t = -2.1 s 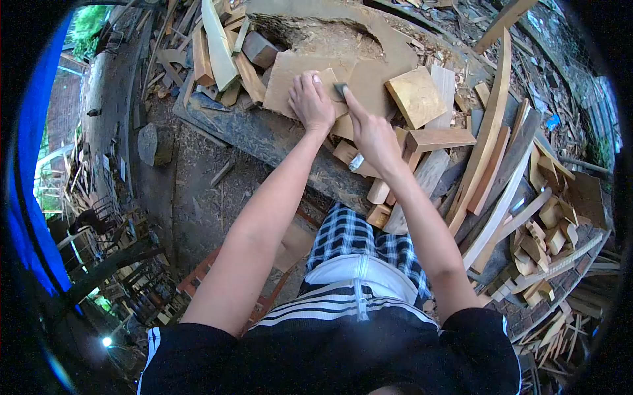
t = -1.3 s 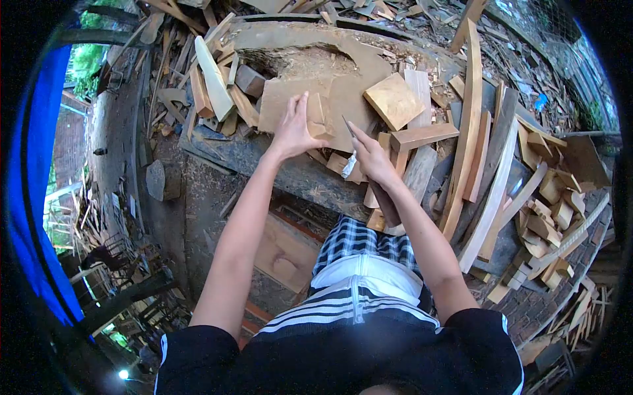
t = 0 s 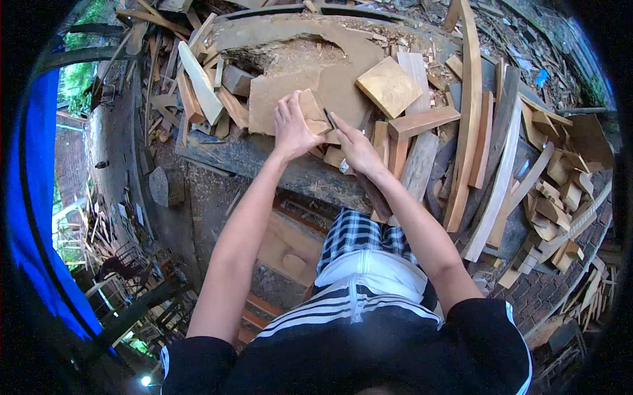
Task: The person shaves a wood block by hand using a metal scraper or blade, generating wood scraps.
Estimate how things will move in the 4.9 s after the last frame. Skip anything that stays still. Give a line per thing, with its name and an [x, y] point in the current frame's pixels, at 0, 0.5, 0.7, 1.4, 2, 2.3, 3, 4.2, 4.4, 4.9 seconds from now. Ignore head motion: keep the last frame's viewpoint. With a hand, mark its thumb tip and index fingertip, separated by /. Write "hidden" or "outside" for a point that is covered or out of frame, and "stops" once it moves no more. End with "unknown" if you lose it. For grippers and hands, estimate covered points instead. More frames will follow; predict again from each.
wood-handled metal chisel: [350, 154] [338, 155] [342, 149] [336, 158] [357, 158] [352, 153] [318, 101] [316, 99] [318, 102] [321, 106]
thick cracked wood block: [312, 113] [297, 103] [303, 103] [298, 103] [300, 108] [304, 104] stops
left hand: [323, 134]/[294, 90] [309, 109]/[293, 87] [310, 113]/[301, 95] [307, 111]/[295, 92] [298, 90]/[284, 72] [296, 88]/[288, 76] [296, 88]/[290, 75] [294, 86]/[288, 84] stops
right hand: [338, 134]/[334, 117] [326, 123]/[324, 102] [333, 119]/[333, 102] [325, 117]/[325, 100] [339, 123]/[339, 106] [336, 129]/[331, 109] [331, 114]/[322, 100] [328, 115]/[321, 98] [332, 118]/[323, 102] [336, 123]/[329, 104]

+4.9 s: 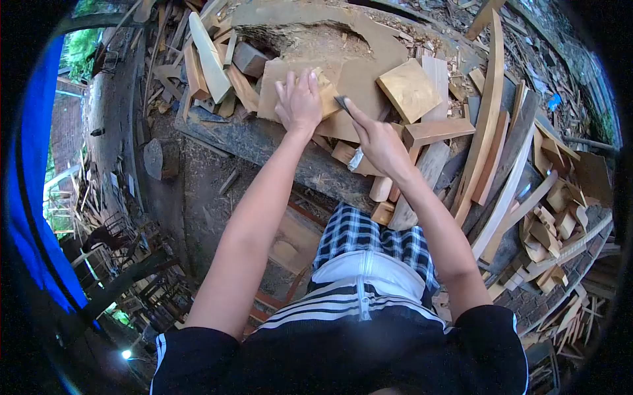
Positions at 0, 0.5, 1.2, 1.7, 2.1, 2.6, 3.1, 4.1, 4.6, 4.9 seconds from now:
wood-handled metal chisel: [342, 102] [337, 91] [340, 100] [338, 96] [334, 88] [345, 106] [372, 140] [370, 138] [346, 108] [344, 105]
right hand: [356, 123]/[350, 101] [352, 113]/[345, 93] [355, 121]/[346, 97] [354, 123]/[347, 102] [347, 105]/[339, 85] [357, 126]/[351, 108] [352, 109]/[344, 91] [352, 112]/[343, 91] [359, 124]/[349, 104] [357, 121]/[348, 99]

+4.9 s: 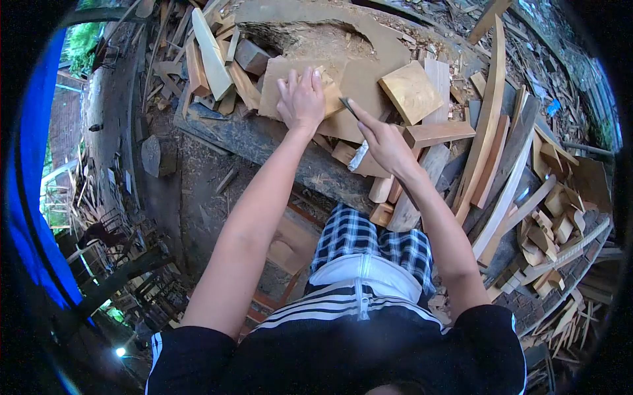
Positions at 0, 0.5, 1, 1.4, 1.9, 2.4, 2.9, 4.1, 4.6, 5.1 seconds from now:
wood-handled metal chisel: [347, 105] [342, 94] [344, 99] [346, 104] [338, 89] [346, 106] [337, 90] [347, 106] [343, 95] [347, 102]
right hand: [359, 121]/[351, 99] [357, 113]/[348, 93] [358, 117]/[350, 97] [359, 124]/[351, 105] [352, 109]/[343, 90] [361, 126]/[353, 107] [352, 110]/[344, 87] [361, 128]/[354, 104] [356, 116]/[349, 95] [361, 122]/[353, 102]

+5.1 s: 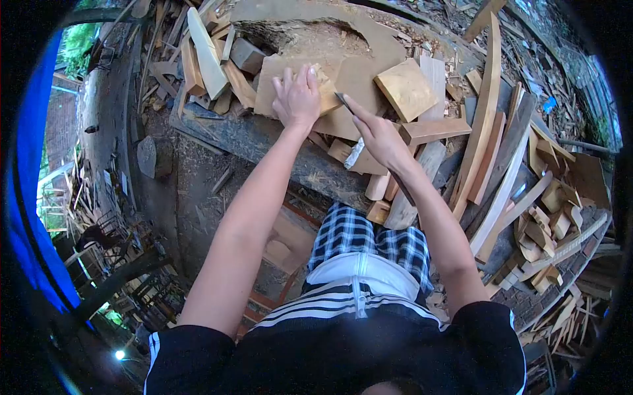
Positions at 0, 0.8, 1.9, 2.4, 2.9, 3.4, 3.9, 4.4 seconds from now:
wood-handled metal chisel: [343, 100] [335, 89] [330, 86] [341, 101] [368, 129] [402, 181] [406, 202] [408, 206]
thick cracked wood block: [324, 92] [325, 94] [324, 94] [323, 93] [324, 92] [327, 88] [329, 180] [316, 142]
left hand: [313, 71]/[306, 68] [313, 73]/[307, 68] [312, 73]/[307, 68] [313, 73]/[307, 69] [313, 72]/[307, 67] [340, 108]/[320, 64] [280, 178]/[310, 131] [282, 127]/[300, 117]
right hand: [357, 119]/[349, 100] [349, 106]/[340, 88] [346, 104]/[336, 81] [353, 118]/[347, 100] [343, 99]/[338, 81] [392, 164]/[390, 143] [392, 186]/[388, 165] [397, 189]/[394, 166]

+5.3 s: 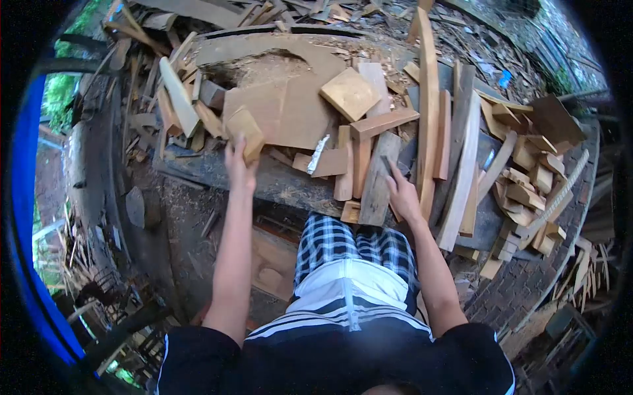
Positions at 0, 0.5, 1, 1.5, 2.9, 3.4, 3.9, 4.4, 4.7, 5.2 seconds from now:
wood-handled metal chisel: [395, 183] [403, 188] [425, 229] [451, 249] [468, 237] [376, 180] [366, 180] [380, 169] [399, 162] [406, 195]
thick cracked wood block: [244, 132] [258, 176] [391, 198] [441, 203] hidden hidden hidden hidden hidden hidden
long pale wood piece: [343, 166] [343, 166] [343, 166] [343, 166] [343, 166] [343, 166] [343, 166] [344, 165] [343, 164] [327, 182]
left hand: [239, 136]/[237, 133] [254, 172]/[253, 177] [375, 185]/[405, 200] [441, 208]/[425, 178] unknown
right hand: [388, 178]/[392, 160] [397, 186]/[401, 169] [417, 191]/[405, 190] [453, 206]/[452, 210] [459, 215]/[453, 209] [369, 185]/[373, 183] [361, 186]/[362, 179] [369, 171]/[371, 160] [387, 154]/[389, 152] [390, 172]/[391, 172]

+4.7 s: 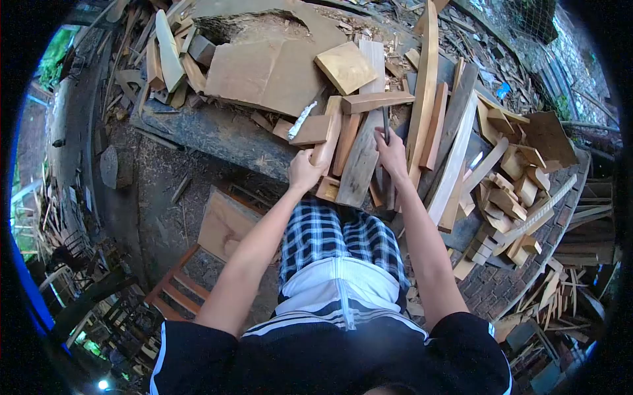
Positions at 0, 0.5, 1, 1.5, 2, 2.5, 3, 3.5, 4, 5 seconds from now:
wood-handled metal chisel: [387, 143] [390, 179] [380, 165] [357, 137] [380, 166] [393, 197] [366, 139] [271, 80] [268, 78] [250, 60]
square yellowish wood slab: [346, 67] [346, 67] [346, 67] [346, 67] [351, 67] [360, 71] [248, 75] [255, 75] stops
long pale wood piece: [327, 136] [310, 147] [299, 125] [314, 117] [331, 121] stops
reddish-brown tapered wood bar: [378, 101] [378, 101] [378, 101] [375, 100] [384, 117] stops
left hand: [325, 164]/[311, 151] [285, 183]/[309, 166] [296, 163]/[287, 135] [318, 141]/[306, 129] [347, 88]/[333, 59] [355, 78]/[350, 55] [218, 76]/[222, 76] [234, 73]/[216, 61] [235, 68]/[226, 54] [230, 67]/[220, 56]
right hand: [376, 132]/[378, 132] [376, 152]/[377, 153] [368, 128]/[372, 133] [358, 95]/[358, 109] [380, 132]/[379, 134] [400, 163]/[401, 162] [359, 130]/[361, 116] [286, 100]/[278, 74] [293, 102]/[275, 75] [273, 78]/[256, 56]

